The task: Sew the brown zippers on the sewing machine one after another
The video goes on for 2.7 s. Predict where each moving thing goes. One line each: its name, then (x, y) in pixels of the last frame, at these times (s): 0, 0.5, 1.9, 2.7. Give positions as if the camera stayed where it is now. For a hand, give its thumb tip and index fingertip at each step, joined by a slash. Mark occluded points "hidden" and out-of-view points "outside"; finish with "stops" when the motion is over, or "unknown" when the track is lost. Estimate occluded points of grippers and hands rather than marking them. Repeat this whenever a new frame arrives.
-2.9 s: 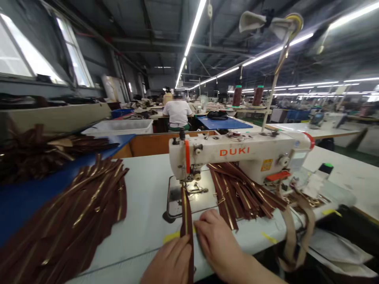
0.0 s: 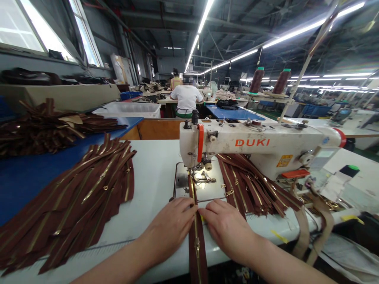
brown zipper with gold teeth: (196, 233) (197, 232) (193, 217) (190, 214)
left hand: (192, 216)/(199, 214) (191, 216)/(201, 211) (190, 200)/(198, 193) (192, 196)/(196, 189)
right hand: (206, 220)/(200, 220) (205, 225)/(200, 221) (199, 201)/(198, 201) (200, 189)/(197, 190)

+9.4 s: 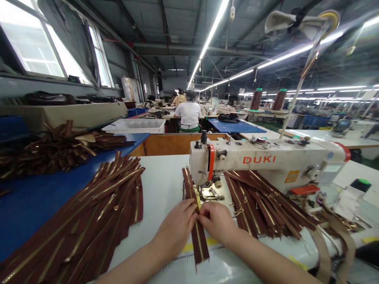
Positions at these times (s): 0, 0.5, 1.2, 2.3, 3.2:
left hand: (194, 213)/(200, 207) (197, 209)/(202, 200) stops
right hand: (200, 216)/(201, 220) (206, 211)/(200, 213) (210, 222)/(204, 221) (210, 225)/(201, 219) (204, 209)/(199, 209)

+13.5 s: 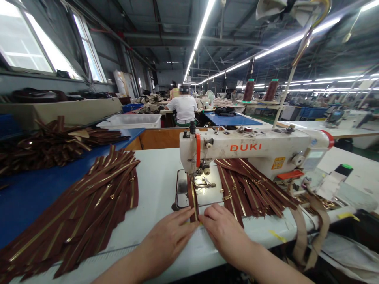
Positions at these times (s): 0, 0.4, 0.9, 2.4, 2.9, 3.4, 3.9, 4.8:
brown zipper with gold teeth: (192, 197) (193, 197) (193, 196) (192, 196) (190, 185) (191, 181) (190, 181) (188, 177)
left hand: (190, 233)/(200, 226) (193, 223)/(204, 221) (191, 226)/(202, 220) (192, 226)/(203, 218) (191, 205)/(198, 200) (191, 202)/(196, 194) (189, 199)/(192, 191) (187, 189)/(193, 187)
right hand: (203, 227)/(201, 227) (206, 230)/(199, 225) (201, 197)/(198, 198) (196, 202)/(198, 200) (197, 194)/(197, 196) stops

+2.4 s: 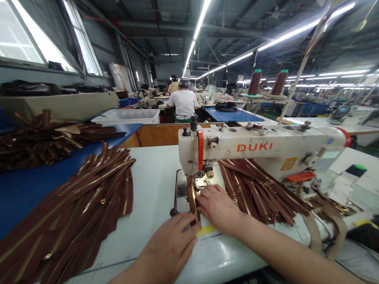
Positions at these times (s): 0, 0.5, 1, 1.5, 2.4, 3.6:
brown zipper with gold teeth: (192, 200) (191, 187) (191, 183) (190, 182) (188, 179) (229, 213)
left hand: (193, 237)/(206, 227) (192, 211)/(200, 205) (192, 207)/(197, 197) (190, 203)/(193, 194) (188, 192)/(193, 189) unknown
right hand: (197, 207)/(199, 204) (199, 198)/(198, 199) (197, 197)/(197, 198) (198, 198)/(196, 198) (199, 196)/(197, 200) (231, 229)/(230, 205)

